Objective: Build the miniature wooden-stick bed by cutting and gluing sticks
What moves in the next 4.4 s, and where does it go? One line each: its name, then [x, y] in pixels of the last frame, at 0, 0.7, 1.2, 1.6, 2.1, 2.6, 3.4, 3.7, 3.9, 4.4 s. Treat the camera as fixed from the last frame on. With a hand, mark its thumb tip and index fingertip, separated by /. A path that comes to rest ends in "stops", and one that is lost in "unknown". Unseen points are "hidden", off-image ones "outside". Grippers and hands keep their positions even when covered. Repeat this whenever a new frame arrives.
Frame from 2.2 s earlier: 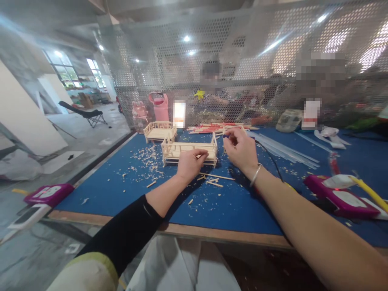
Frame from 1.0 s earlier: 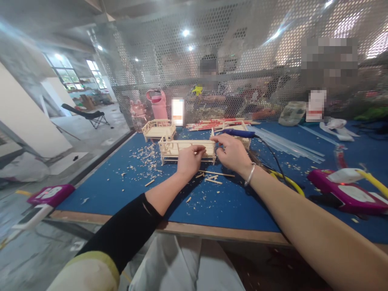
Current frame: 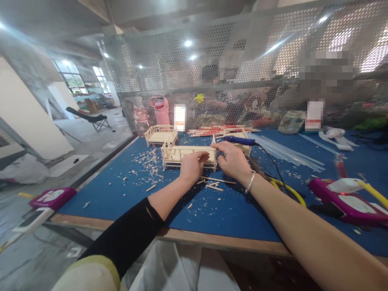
left hand: [207, 156]/[209, 155] [208, 157]/[210, 155] [207, 157]/[210, 154] [205, 156]/[208, 154] [208, 157]/[211, 154] [208, 156]/[211, 155] [207, 153]/[208, 153] [170, 132]/[177, 137] [153, 132]/[160, 132] [147, 173]/[140, 178]
right hand: [220, 156]/[208, 149] [221, 157]/[209, 149] [222, 157]/[209, 149] [222, 157]/[209, 149] [222, 157]/[209, 149] [222, 157]/[209, 149] [222, 157]/[209, 149] [230, 151]/[222, 139] [229, 144]/[227, 142] [233, 152]/[231, 156]

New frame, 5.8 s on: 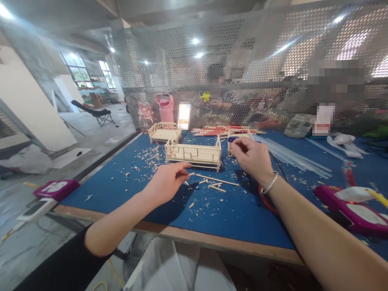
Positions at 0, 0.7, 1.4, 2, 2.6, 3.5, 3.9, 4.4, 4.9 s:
red-handled scissors: [264, 194] [264, 194] [264, 194] [270, 189] [244, 207] [233, 206] [230, 205] [239, 208] [235, 204]
short wooden stick: [191, 175] [209, 165] [194, 156] [202, 168] [212, 173] [213, 178] [214, 184] stops
left hand: [186, 176]/[192, 168] [204, 166]/[205, 164] [198, 157]/[197, 159] [205, 172]/[203, 174] [214, 180]/[214, 178] [214, 185]/[215, 184] [215, 189]/[217, 188] [217, 189]/[218, 191] [214, 185]/[218, 187]
right hand: [235, 146]/[232, 150] [214, 164]/[212, 167] [236, 202]/[230, 203] [272, 192]/[268, 184] [235, 205]/[230, 189] [223, 203]/[225, 200] [223, 203]/[225, 199] [242, 203]/[231, 202] [236, 199]/[227, 196]

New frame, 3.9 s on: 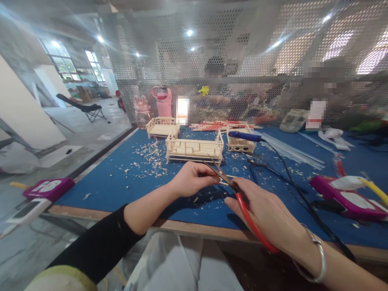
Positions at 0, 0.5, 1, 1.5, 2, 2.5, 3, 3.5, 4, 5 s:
red-handled scissors: [239, 196] [246, 199] [241, 195] [243, 188] [274, 180] [271, 184] [271, 184] [271, 184] [271, 184] hidden
short wooden stick: [218, 177] [220, 178] [219, 175] [225, 181] [213, 167] [220, 131] [224, 132] [226, 129] [217, 147] [212, 144]
left hand: [220, 182]/[222, 181] [222, 182]/[222, 184] [218, 179]/[222, 180] [226, 186]/[226, 186] [216, 167]/[212, 168] [216, 131]/[219, 131] [213, 138]/[221, 121] [203, 148]/[221, 132] [203, 149]/[220, 131] [212, 151]/[219, 129]
right hand: [228, 196]/[229, 192] [246, 195]/[235, 194] [240, 191]/[230, 189] [240, 189]/[232, 186] [275, 182]/[276, 183] [218, 133]/[211, 129] [224, 133]/[225, 136] [230, 132]/[229, 135] [222, 150]/[221, 153] [218, 147]/[213, 148]

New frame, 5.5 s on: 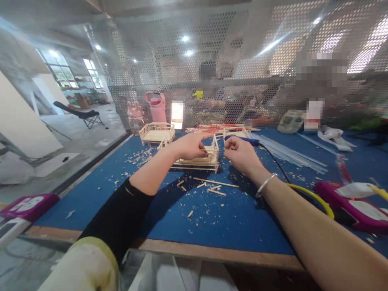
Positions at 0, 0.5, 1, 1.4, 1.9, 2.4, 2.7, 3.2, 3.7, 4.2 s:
right hand: [225, 154]/[225, 150] [226, 153]/[224, 151] [224, 157]/[220, 152] [222, 158]/[216, 155] [215, 157]/[215, 154] [214, 159]/[214, 156] [215, 160]/[215, 156] [216, 160]/[215, 156] [227, 151]/[226, 145] [207, 155]/[201, 154]

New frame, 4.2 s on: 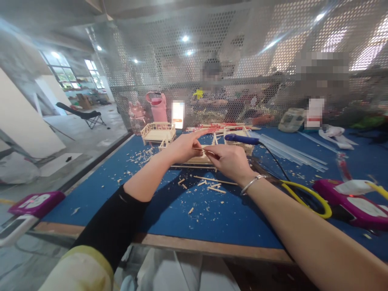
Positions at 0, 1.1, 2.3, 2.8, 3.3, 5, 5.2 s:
miniature wooden-stick bed: [189, 158] [189, 158] [189, 158] [189, 156] [188, 168] [188, 175] [181, 177]
blue hot glue gun: [242, 139] [242, 139] [242, 139] [237, 140] [235, 139] hidden [259, 173]
left hand: [201, 155]/[209, 132] [204, 153]/[209, 131] [191, 136]/[193, 139] [164, 131]/[166, 144] [168, 153]/[170, 167] [191, 134]/[192, 140] [180, 136]/[181, 140]
right hand: [207, 153]/[201, 153] [203, 151]/[203, 149] [221, 137]/[222, 126] [240, 144]/[244, 144] [232, 147]/[232, 136] unknown

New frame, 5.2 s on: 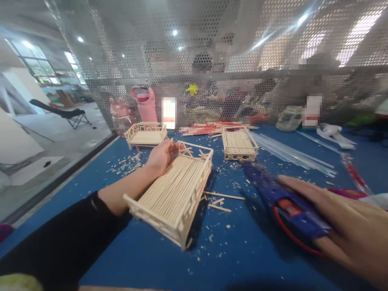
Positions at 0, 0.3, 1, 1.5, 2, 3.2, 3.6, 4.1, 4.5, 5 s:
miniature wooden-stick bed: [175, 192] [170, 191] [169, 192] [170, 192] [175, 192] [175, 192] [181, 183] [187, 180] [186, 175] [186, 175]
blue hot glue gun: [288, 202] [238, 186] [227, 184] [230, 181] [298, 140] hidden [258, 158] [300, 195] [291, 197] [272, 189]
left hand: [172, 141]/[174, 146] [166, 143]/[168, 147] [167, 143]/[169, 148] [168, 143]/[170, 148] [168, 134]/[161, 134] [203, 148]/[199, 158] [201, 209]/[196, 218] [161, 193]/[162, 198] [186, 166]/[186, 167] [185, 162]/[190, 163]
right hand: [288, 211]/[270, 176] [253, 193]/[235, 179] [240, 188]/[227, 176] [242, 187]/[230, 176] [279, 150]/[284, 176] unknown

